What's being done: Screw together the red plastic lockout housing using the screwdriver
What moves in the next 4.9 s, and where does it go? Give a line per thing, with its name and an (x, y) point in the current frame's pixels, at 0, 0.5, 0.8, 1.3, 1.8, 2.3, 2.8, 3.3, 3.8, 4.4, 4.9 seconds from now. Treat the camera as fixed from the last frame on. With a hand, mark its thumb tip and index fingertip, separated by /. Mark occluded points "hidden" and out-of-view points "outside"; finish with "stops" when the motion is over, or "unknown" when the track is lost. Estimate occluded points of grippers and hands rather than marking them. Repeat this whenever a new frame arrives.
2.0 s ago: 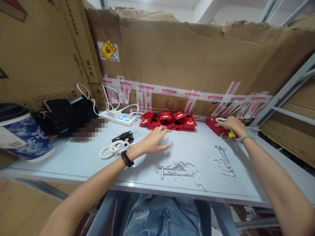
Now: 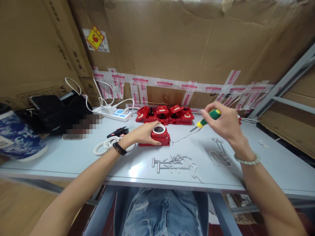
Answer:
green and yellow screwdriver: (203, 122) (193, 133) (204, 128) (256, 117) (236, 131) (223, 133) (209, 122) (183, 126) stops
red plastic lockout housing with white ring: (156, 136) (155, 136) (155, 136) (155, 136) (155, 136) (155, 137) (159, 138) (163, 140) stops
thin white string: (181, 139) (183, 138) (192, 139) (234, 123) (228, 156) hidden hidden hidden hidden hidden hidden
left hand: (161, 144)/(162, 127) (161, 144)/(162, 127) (161, 144)/(162, 127) (161, 145)/(163, 127) (161, 144)/(163, 128) (162, 145)/(162, 128) (165, 147)/(166, 126) (170, 148)/(170, 130) stops
right hand: (204, 111)/(204, 112) (194, 136)/(192, 138) (202, 131)/(203, 132) (243, 122)/(246, 121) (228, 135)/(230, 136) (219, 133)/(220, 133) (207, 89)/(212, 106) (182, 98)/(187, 114) (180, 98)/(183, 113) (175, 124)/(179, 120) (180, 123)/(183, 120)

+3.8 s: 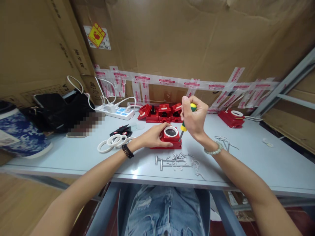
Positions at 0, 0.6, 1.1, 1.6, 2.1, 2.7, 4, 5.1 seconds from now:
right hand: (185, 96)/(187, 111) (180, 122)/(184, 119) (184, 121)/(187, 118) (181, 121)/(181, 117) (185, 118)/(179, 114) (179, 112)/(181, 110) (183, 111)/(184, 108) (185, 114)/(186, 104)

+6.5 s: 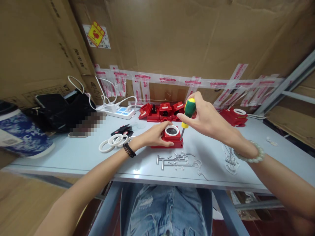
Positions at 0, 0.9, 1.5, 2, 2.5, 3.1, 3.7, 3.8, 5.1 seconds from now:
green and yellow screwdriver: (187, 119) (184, 126) (192, 111) (189, 114) (189, 115) (183, 113) stops
right hand: (183, 115)/(190, 106) (182, 122)/(184, 114) (191, 106)/(195, 98) (188, 108)/(192, 101) (189, 108)/(192, 101) (179, 103)/(184, 103) (182, 109)/(186, 109) (184, 112)/(185, 110) (180, 110)/(177, 104)

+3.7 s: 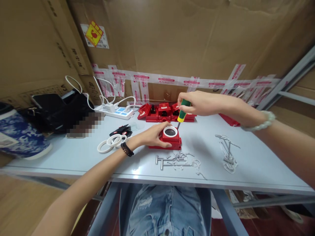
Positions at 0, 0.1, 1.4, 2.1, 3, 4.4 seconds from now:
right hand: (181, 108)/(184, 109) (182, 112)/(184, 110) (179, 109)/(176, 104) (181, 106)/(177, 98) (181, 104)/(181, 102) (178, 102)/(179, 99)

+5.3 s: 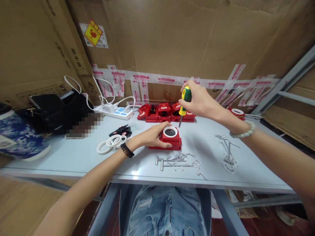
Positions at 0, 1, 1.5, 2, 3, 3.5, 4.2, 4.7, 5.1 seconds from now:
green and yellow screwdriver: (184, 108) (181, 112) (181, 112) (182, 111) (183, 128) (185, 120) (183, 112) (180, 120) (183, 121)
red plastic lockout housing with white ring: (166, 139) (166, 139) (166, 139) (166, 139) (166, 139) (166, 139) (164, 131) (166, 135) (166, 135)
left hand: (171, 147)/(174, 131) (171, 147)/(174, 131) (171, 147)/(174, 131) (171, 146)/(174, 130) (172, 147)/(174, 130) (171, 146)/(174, 130) (165, 132)/(167, 117) (170, 145)/(165, 127) (167, 145)/(171, 117)
right hand: (182, 102)/(182, 94) (181, 105)/(177, 101) (177, 105)/(179, 101) (181, 106)/(179, 95) (182, 120)/(180, 115) (185, 111)/(185, 106) (180, 104)/(183, 100) (177, 110)/(180, 111) (182, 111)/(183, 112)

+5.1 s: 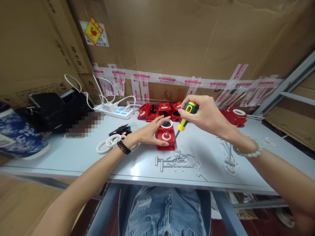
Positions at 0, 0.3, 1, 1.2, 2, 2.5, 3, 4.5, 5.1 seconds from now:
green and yellow screwdriver: (184, 121) (184, 121) (177, 126) (182, 123) (183, 125) (183, 124) (182, 122) (184, 121) (185, 121)
right hand: (182, 112)/(183, 112) (182, 111)/(184, 112) (174, 123)/(174, 121) (175, 115)/(186, 113) (180, 123)/(180, 117) (182, 120)/(179, 114) (180, 120)/(176, 113) (181, 114)/(177, 109) (182, 117)/(180, 107)

